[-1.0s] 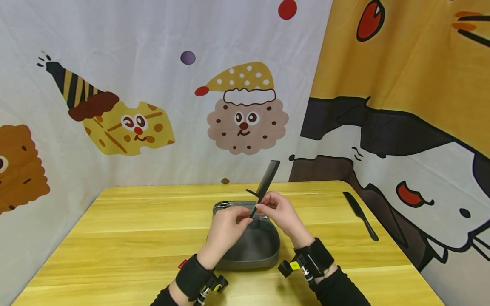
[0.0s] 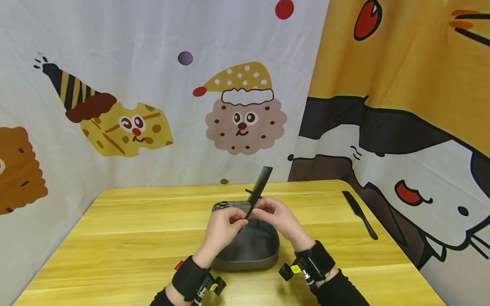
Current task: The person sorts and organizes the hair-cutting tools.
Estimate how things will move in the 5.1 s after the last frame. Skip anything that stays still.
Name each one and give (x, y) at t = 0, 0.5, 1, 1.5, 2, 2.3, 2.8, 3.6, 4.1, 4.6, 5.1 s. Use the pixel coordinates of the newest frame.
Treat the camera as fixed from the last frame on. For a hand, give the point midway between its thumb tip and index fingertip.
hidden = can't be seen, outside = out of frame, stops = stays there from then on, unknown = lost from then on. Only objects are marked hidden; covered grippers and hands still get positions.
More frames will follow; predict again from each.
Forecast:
thin black tail comb: (255, 196) (250, 200) (246, 207) (245, 220) (243, 230) (245, 235) (244, 241) (246, 250) stops
left hand: (248, 221) (240, 223) (236, 228) (231, 235) (226, 241) (224, 244) (224, 248) (224, 253) (225, 255) stops
right hand: (255, 212) (268, 214) (273, 220) (272, 224) (272, 228) stops

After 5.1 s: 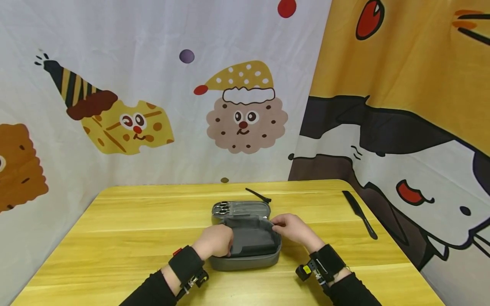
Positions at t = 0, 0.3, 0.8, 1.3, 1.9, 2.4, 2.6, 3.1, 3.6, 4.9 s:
left hand: (229, 253) (228, 252) (229, 250) (229, 252) (235, 245) (226, 227) (223, 225) (216, 234) stops
right hand: (272, 228) (272, 228) (272, 228) (272, 228) (272, 228) (272, 229) (272, 229) (272, 229) (275, 222) (334, 203)

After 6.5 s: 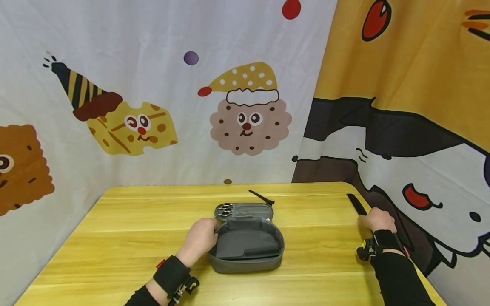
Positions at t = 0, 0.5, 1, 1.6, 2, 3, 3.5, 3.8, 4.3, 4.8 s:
wide black handled comb: (364, 216) (364, 216) (363, 215) (363, 215) (354, 204) (325, 184) (296, 180) (279, 180) (263, 184) (261, 187)
left hand: (217, 236) (217, 236) (217, 235) (218, 236) (218, 236) (222, 231) (245, 215) (254, 213) stops

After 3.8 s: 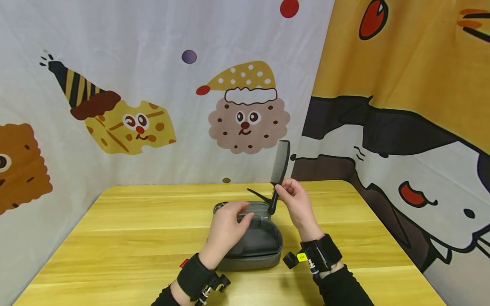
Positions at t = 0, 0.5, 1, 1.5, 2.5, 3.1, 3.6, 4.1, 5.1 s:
wide black handled comb: (278, 178) (262, 182) (259, 185) (261, 185) (253, 197) (251, 205) (249, 217) (247, 228) (246, 240)
left hand: (253, 211) (255, 211) (255, 213) (253, 214) (237, 221) (231, 226) (226, 232) (223, 237) (223, 241)
right hand: (280, 189) (264, 195) (260, 198) (261, 200) (275, 210) (276, 219) (277, 225) (277, 230) (277, 229)

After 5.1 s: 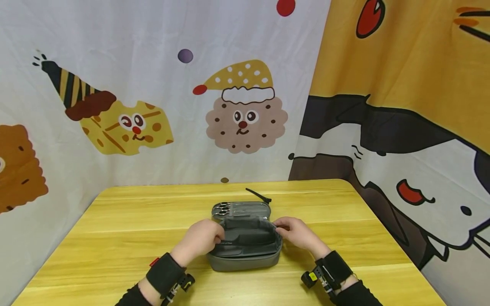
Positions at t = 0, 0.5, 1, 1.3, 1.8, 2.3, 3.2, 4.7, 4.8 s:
left hand: (221, 242) (222, 242) (222, 244) (223, 244) (225, 243) (226, 242) (230, 241) (221, 230) (220, 231)

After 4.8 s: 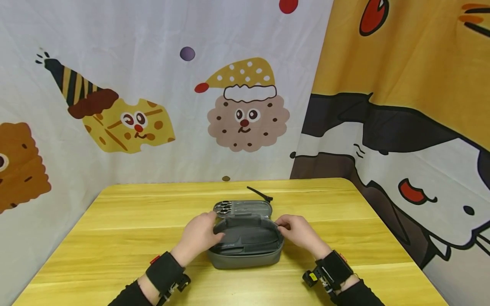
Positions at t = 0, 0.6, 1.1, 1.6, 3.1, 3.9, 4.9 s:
long black hair clip: (260, 194) (260, 194) (260, 194) (260, 194) (259, 193) (262, 194) (272, 180)
left hand: (221, 230) (217, 234) stops
right hand: (278, 229) (278, 228) (277, 223) (275, 194) (266, 197) (276, 202) (281, 192)

